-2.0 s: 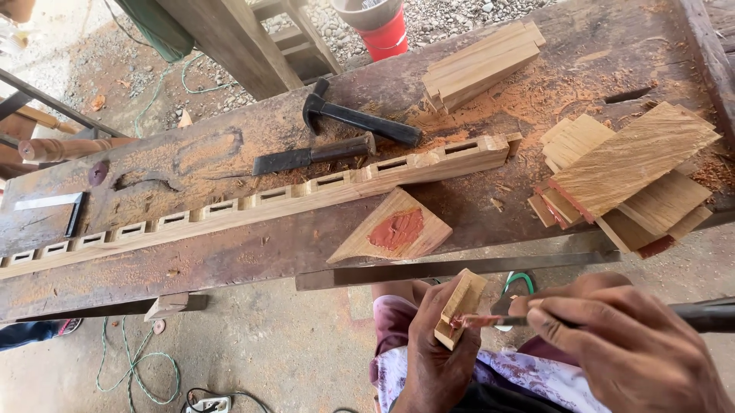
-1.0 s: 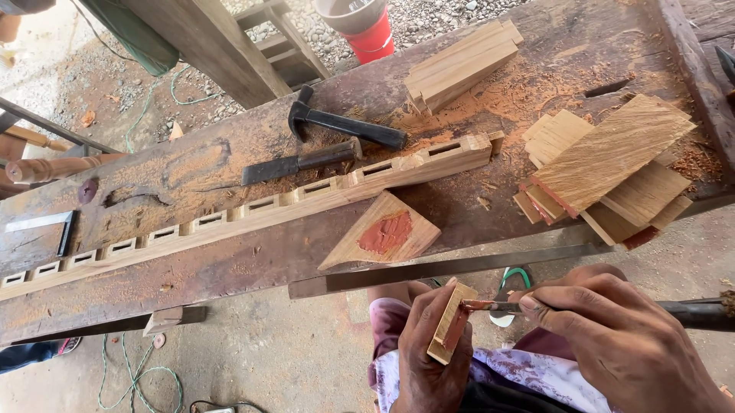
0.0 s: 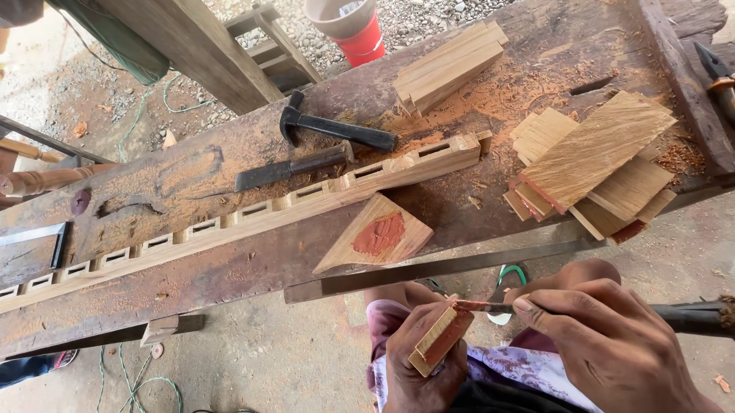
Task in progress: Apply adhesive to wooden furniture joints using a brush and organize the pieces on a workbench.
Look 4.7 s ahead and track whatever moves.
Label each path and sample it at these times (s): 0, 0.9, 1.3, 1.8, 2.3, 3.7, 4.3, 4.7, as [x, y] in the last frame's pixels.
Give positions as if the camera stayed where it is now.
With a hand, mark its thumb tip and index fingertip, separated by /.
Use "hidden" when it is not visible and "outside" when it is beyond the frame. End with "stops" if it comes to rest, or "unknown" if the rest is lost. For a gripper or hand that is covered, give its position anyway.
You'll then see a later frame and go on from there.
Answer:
narrow chisel with dark handle: [599, 313] [611, 331] [612, 328] [601, 305] [605, 322] [603, 353] [614, 339] [619, 327]
wooden slat with tenon ends: [440, 340] [439, 348] [435, 357] [439, 363] [432, 359] [436, 349] [445, 356] [450, 360]
left hand: [459, 343]/[462, 304] [470, 335]/[464, 310] [466, 345]/[460, 319] [477, 360]/[466, 323] [475, 355]/[465, 321] [455, 340]/[454, 301] [482, 341]/[474, 307] [493, 352]/[485, 317]
right hand: [548, 325]/[528, 309] [565, 368]/[543, 343] [562, 366]/[548, 333] [569, 352]/[531, 326] [571, 358]/[539, 328] [549, 374]/[534, 350] [569, 355]/[555, 329] [573, 352]/[552, 334]

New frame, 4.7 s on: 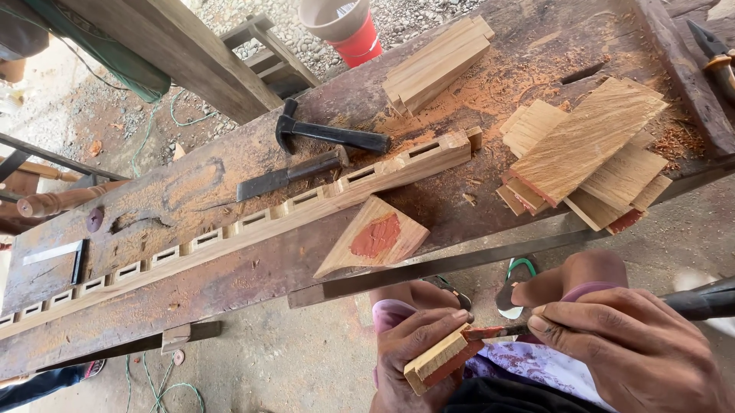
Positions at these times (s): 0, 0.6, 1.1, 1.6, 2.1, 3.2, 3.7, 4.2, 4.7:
narrow chisel with dark handle: [609, 318] [604, 340] [592, 362] [594, 377] [588, 381] [557, 399] [569, 394] [595, 353] [608, 340]
wooden slat with tenon ends: [442, 358] [443, 348] [454, 328] [452, 319] [451, 313] [438, 312] [431, 314] [418, 303] [409, 278]
left hand: [485, 349]/[474, 314] [477, 340]/[466, 301] [462, 324]/[451, 274] [465, 333]/[444, 271] [454, 324]/[432, 268] [454, 319]/[413, 272] [448, 327]/[400, 273] [374, 275]/[385, 251] [402, 282]/[391, 260]
right hand: [565, 345]/[542, 328] [565, 361]/[545, 332] [610, 354]/[601, 332] [684, 359]/[671, 338] [551, 383]/[529, 353] [535, 399]/[516, 371] [542, 387]/[531, 360] [593, 348]/[583, 329] [595, 347]/[572, 314]

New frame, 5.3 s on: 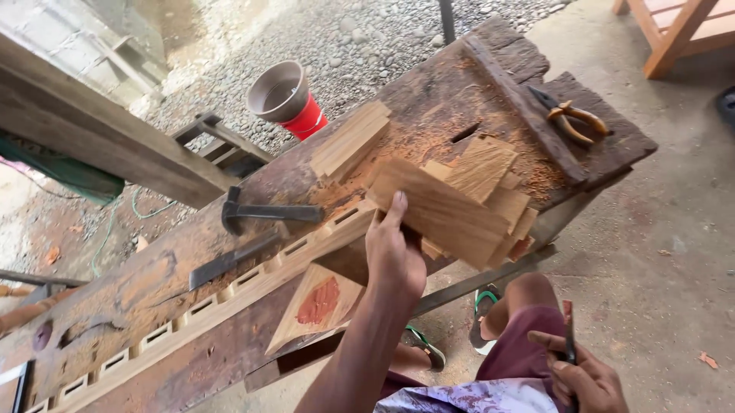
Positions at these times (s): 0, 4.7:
narrow chisel with dark handle: [571, 361] [433, 312]
wooden slat with tenon ends: [439, 215] [484, 185]
left hand: [399, 197]/[397, 181] [413, 391]/[432, 387]
right hand: [562, 368]/[540, 340] [432, 317]/[410, 296]

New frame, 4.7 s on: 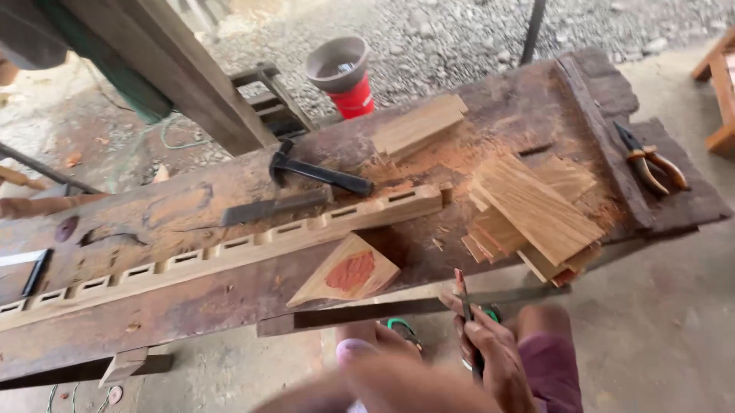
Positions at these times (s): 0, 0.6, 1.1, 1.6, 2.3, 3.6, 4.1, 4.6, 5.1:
narrow chisel with dark handle: [471, 327] [483, 318] [478, 300] [424, 303] [414, 296] [489, 347] [471, 343] [478, 330] [459, 338]
wooden slat with tenon ends: [419, 123] [441, 104] [317, 181] [261, 316] [294, 320] [344, 296] [357, 302] [347, 286] [360, 304]
left hand: [464, 404]/[483, 406] [443, 134]/[415, 92] [324, 216]/[333, 205] [272, 336]/[292, 312] [330, 326]/[330, 301] [339, 275]/[364, 268] [334, 285]/[364, 276] [307, 279]/[357, 269] [337, 293]/[362, 289]
right hand: [471, 332]/[449, 305] [470, 309]/[463, 292] [453, 288]/[449, 276] [389, 292]/[384, 285] [381, 290]/[382, 279] [484, 337]/[477, 327] [458, 351]/[450, 335] [470, 348]/[460, 331] [445, 352]/[441, 337]

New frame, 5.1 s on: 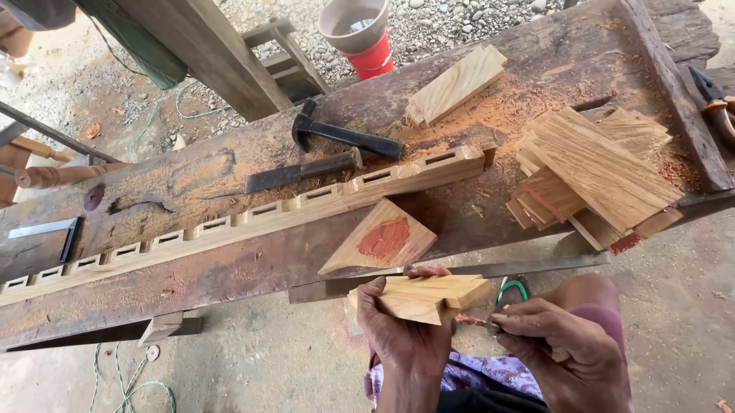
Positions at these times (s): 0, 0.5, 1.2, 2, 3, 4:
narrow chisel with dark handle: [523, 329] [524, 327] [535, 342] [550, 336] [569, 339] [583, 357]
wooden slat with tenon ends: [421, 297] [428, 300] [418, 299] [420, 305] [425, 316] [406, 322]
left hand: [379, 276]/[407, 271] [384, 283]/[417, 273] [374, 285]/[403, 269] [375, 287]/[413, 267] [382, 293]/[416, 281] [365, 301]/[402, 291]
right hand: [504, 343]/[501, 328] [498, 337]/[495, 321] [498, 344]/[506, 333] [514, 337]/[511, 323] [538, 332]/[529, 315] [530, 355]/[520, 344]

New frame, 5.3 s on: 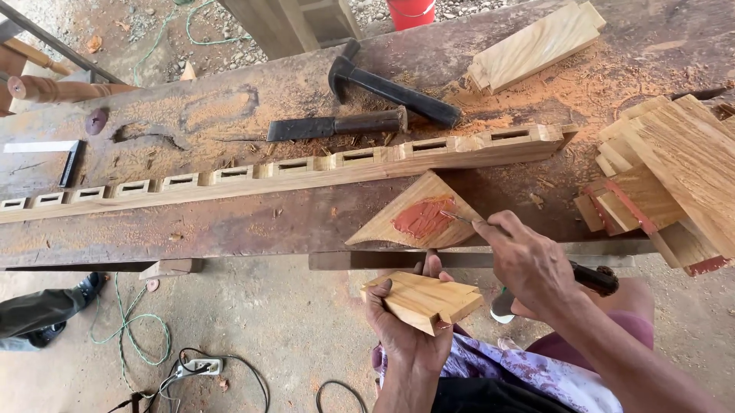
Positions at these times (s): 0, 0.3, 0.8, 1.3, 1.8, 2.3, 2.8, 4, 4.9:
narrow chisel with dark handle: [528, 248] [522, 261] [563, 333] [603, 346] [618, 380] [635, 370] [643, 362] [571, 379] [588, 361]
wooden slat with tenon ends: [423, 301] [420, 299] [430, 301] [437, 300] [440, 303] [448, 306] [444, 305] [443, 291] [446, 296]
left hand: [385, 281]/[412, 261] [384, 280]/[407, 258] [395, 279]/[433, 268] [403, 275]/[444, 263] [411, 278]/[464, 261] [416, 277]/[469, 258] [412, 278]/[460, 259] [402, 276]/[443, 254] [406, 275]/[444, 255]
right hand: [498, 239]/[482, 225] [501, 257]/[477, 233] [542, 327]/[534, 308] [561, 343]/[550, 316] [564, 359]/[561, 332] [576, 349]/[577, 327] [578, 348]/[575, 318] [528, 357]/[529, 343] [560, 344]/[558, 319]

